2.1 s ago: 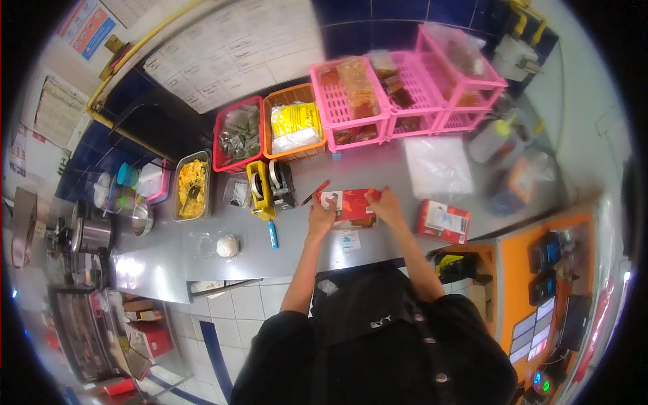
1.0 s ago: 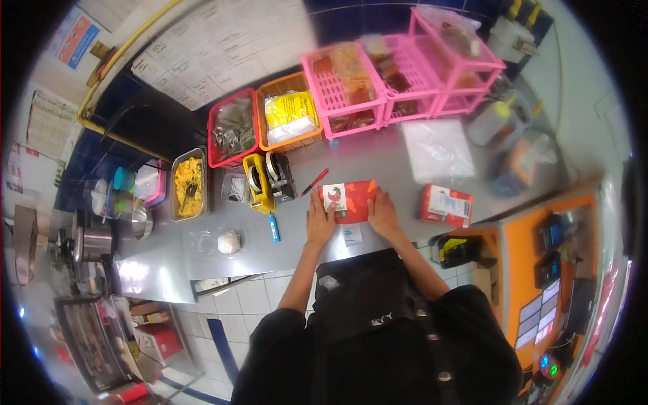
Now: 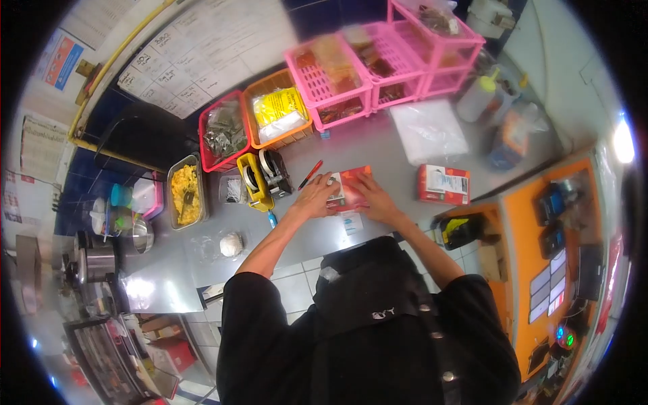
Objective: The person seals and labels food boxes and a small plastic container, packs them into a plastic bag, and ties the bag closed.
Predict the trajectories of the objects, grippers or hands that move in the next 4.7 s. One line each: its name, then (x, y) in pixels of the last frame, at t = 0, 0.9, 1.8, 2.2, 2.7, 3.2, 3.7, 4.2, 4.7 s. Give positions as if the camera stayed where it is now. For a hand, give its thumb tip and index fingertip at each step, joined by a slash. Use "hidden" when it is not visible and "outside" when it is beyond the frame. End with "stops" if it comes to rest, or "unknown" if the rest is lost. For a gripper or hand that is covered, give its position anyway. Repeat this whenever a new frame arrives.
left hand: (333, 214)/(334, 190) (341, 213)/(336, 192) (333, 212)/(336, 195) (331, 211)/(334, 198) (335, 213)/(336, 196) (251, 193)/(247, 191) (246, 196)/(249, 199) (297, 212)/(298, 215) (353, 204)/(357, 210)
right hand: (356, 211)/(352, 182) (352, 214)/(340, 178) (353, 209)/(342, 193) (375, 201)/(370, 192) (358, 204)/(359, 197) (356, 208)/(362, 200) (358, 206)/(360, 199) stops

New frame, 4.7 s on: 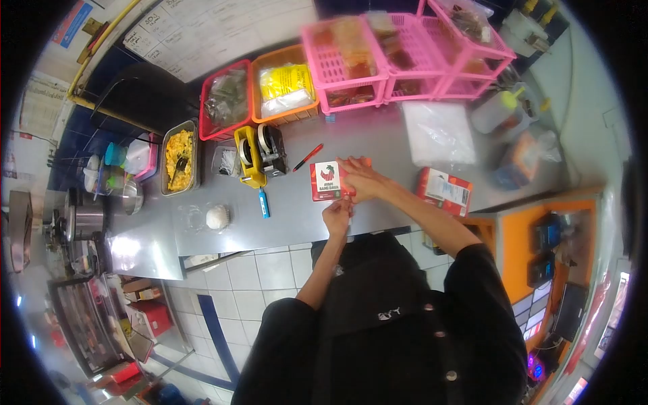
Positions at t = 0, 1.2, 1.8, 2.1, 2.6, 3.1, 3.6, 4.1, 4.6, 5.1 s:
white paper order label: hidden (342, 212) (340, 180) stops
left hand: (347, 195)/(351, 202) (339, 213)/(328, 216) (340, 185)/(335, 188) (343, 184)/(331, 180) (283, 191)/(282, 192) (243, 173)/(246, 176) (258, 196)/(255, 197) (339, 183)/(333, 177) (341, 184)/(324, 173) (279, 204)/(276, 214)
right hand: (355, 202)/(354, 187) (358, 202)/(359, 191) (354, 204)/(346, 160) (354, 202)/(346, 160) (355, 202)/(342, 176) stops

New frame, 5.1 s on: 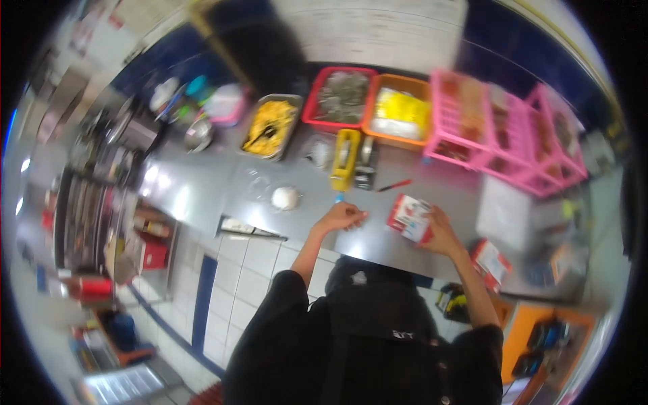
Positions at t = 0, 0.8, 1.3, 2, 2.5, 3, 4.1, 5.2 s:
red food box with white logo: (414, 220) (448, 220) stops
white paper order label: (416, 221) (441, 211) stops
clear plastic container of rice: (283, 197) (305, 229) (379, 241) (399, 225) (394, 228) (389, 232) stops
left hand: (362, 215)/(352, 222) (295, 238)/(293, 235) (352, 225)/(349, 216) (389, 227)/(387, 216) (385, 234)/(377, 214) (335, 165)/(335, 169) (345, 228)/(346, 230) (370, 240)/(364, 244)
right hand: (420, 245)/(424, 215) (358, 240)/(370, 223) (394, 248)/(399, 245) (414, 237)/(415, 234) (399, 240)/(406, 239) (392, 240)/(403, 242) stops

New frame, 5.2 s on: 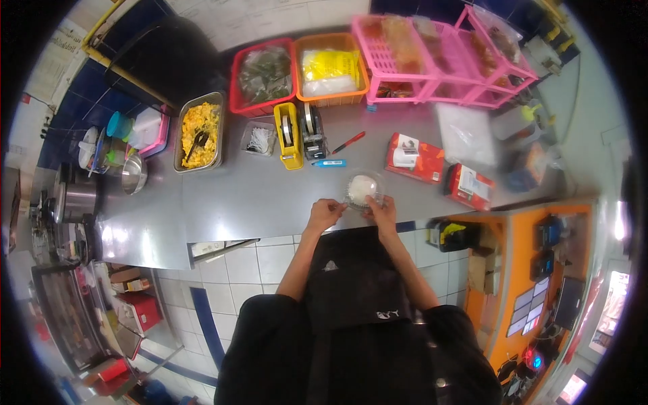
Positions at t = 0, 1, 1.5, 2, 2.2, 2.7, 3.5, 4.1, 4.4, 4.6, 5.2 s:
left hand: (347, 206)/(341, 213) (343, 194)/(347, 197) (272, 147)/(271, 150) (287, 160)/(291, 163) (287, 164)/(285, 170) (349, 205)/(347, 206) (349, 203)/(340, 207) (354, 205)/(353, 206) (352, 177)/(346, 170) (398, 156)/(395, 144) (403, 146)/(395, 146)
right hand: (368, 198)/(378, 196) (377, 205)/(375, 205) (366, 214)/(365, 213) (370, 213)/(366, 213) (364, 210)/(361, 210) (357, 205)/(355, 205) (355, 203)/(351, 202) (419, 152)/(427, 142) (411, 156)/(408, 142) (408, 155)/(406, 147) (415, 161)/(422, 145)

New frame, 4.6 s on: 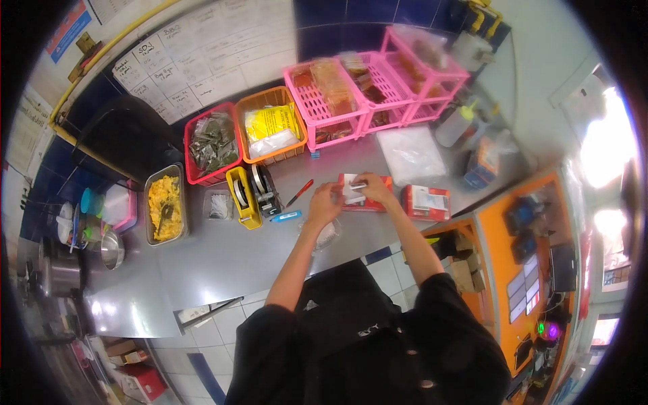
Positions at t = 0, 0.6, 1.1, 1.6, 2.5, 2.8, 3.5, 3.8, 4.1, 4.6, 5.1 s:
white paper order label: (353, 189) (345, 189) (334, 204) (329, 238) (323, 223) (324, 222) (324, 226) (323, 228) (314, 226) (318, 219) (314, 224)
clear plastic container of rice: (326, 232) (326, 232) (326, 232) (324, 231) (320, 233) (322, 231) (320, 230) (319, 230) (309, 228) (317, 219) (315, 226)
left hand: (344, 196)/(339, 186) (348, 185)/(341, 187) (339, 186)/(335, 184) (324, 238)/(316, 222) (315, 221)/(311, 220) (317, 223)/(310, 218) (313, 216)/(303, 213) (315, 223)/(303, 214) (315, 227)/(296, 218) (351, 199)/(341, 190) (423, 227)/(417, 224)
right hand: (356, 192)/(353, 184) (363, 195)/(366, 178) (364, 175)/(356, 186) (333, 229)/(331, 214) (321, 225)/(320, 210) (325, 224)/(325, 206) (327, 225)/(328, 204) (339, 229)/(346, 211) (329, 230)/(335, 216) (428, 166)/(426, 160) (415, 176)/(417, 168)

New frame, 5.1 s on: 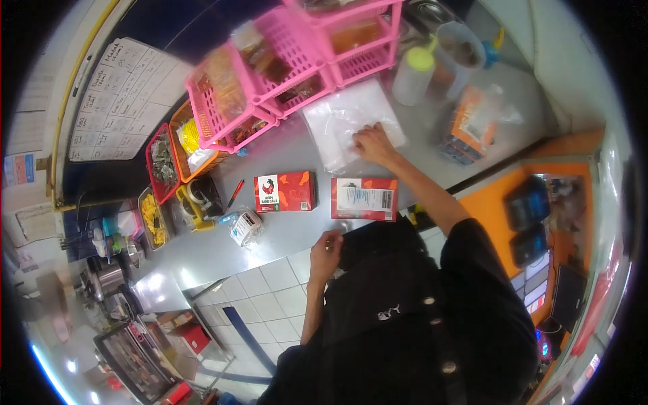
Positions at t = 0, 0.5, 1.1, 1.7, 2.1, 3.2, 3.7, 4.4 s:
red food box with white logo: (285, 191) (285, 192) (260, 172) stops
clear plastic bag: (352, 124) (353, 124) (353, 122) (304, 158) (334, 220) (269, 274) (281, 271) (351, 279)
left hand: (340, 238)/(337, 231) (304, 214)/(295, 192) (307, 205)/(298, 197) (306, 206)/(281, 189) (287, 225)/(301, 198) (261, 285)/(270, 286) (251, 277)/(253, 281) (349, 304)/(342, 309)
right hand: (355, 157)/(359, 146) (364, 154)/(357, 149) (363, 148)/(359, 144) (307, 130)/(317, 136) (349, 242)/(356, 243) (277, 291)/(281, 280) (316, 282)/(317, 289) (378, 284)/(378, 273)

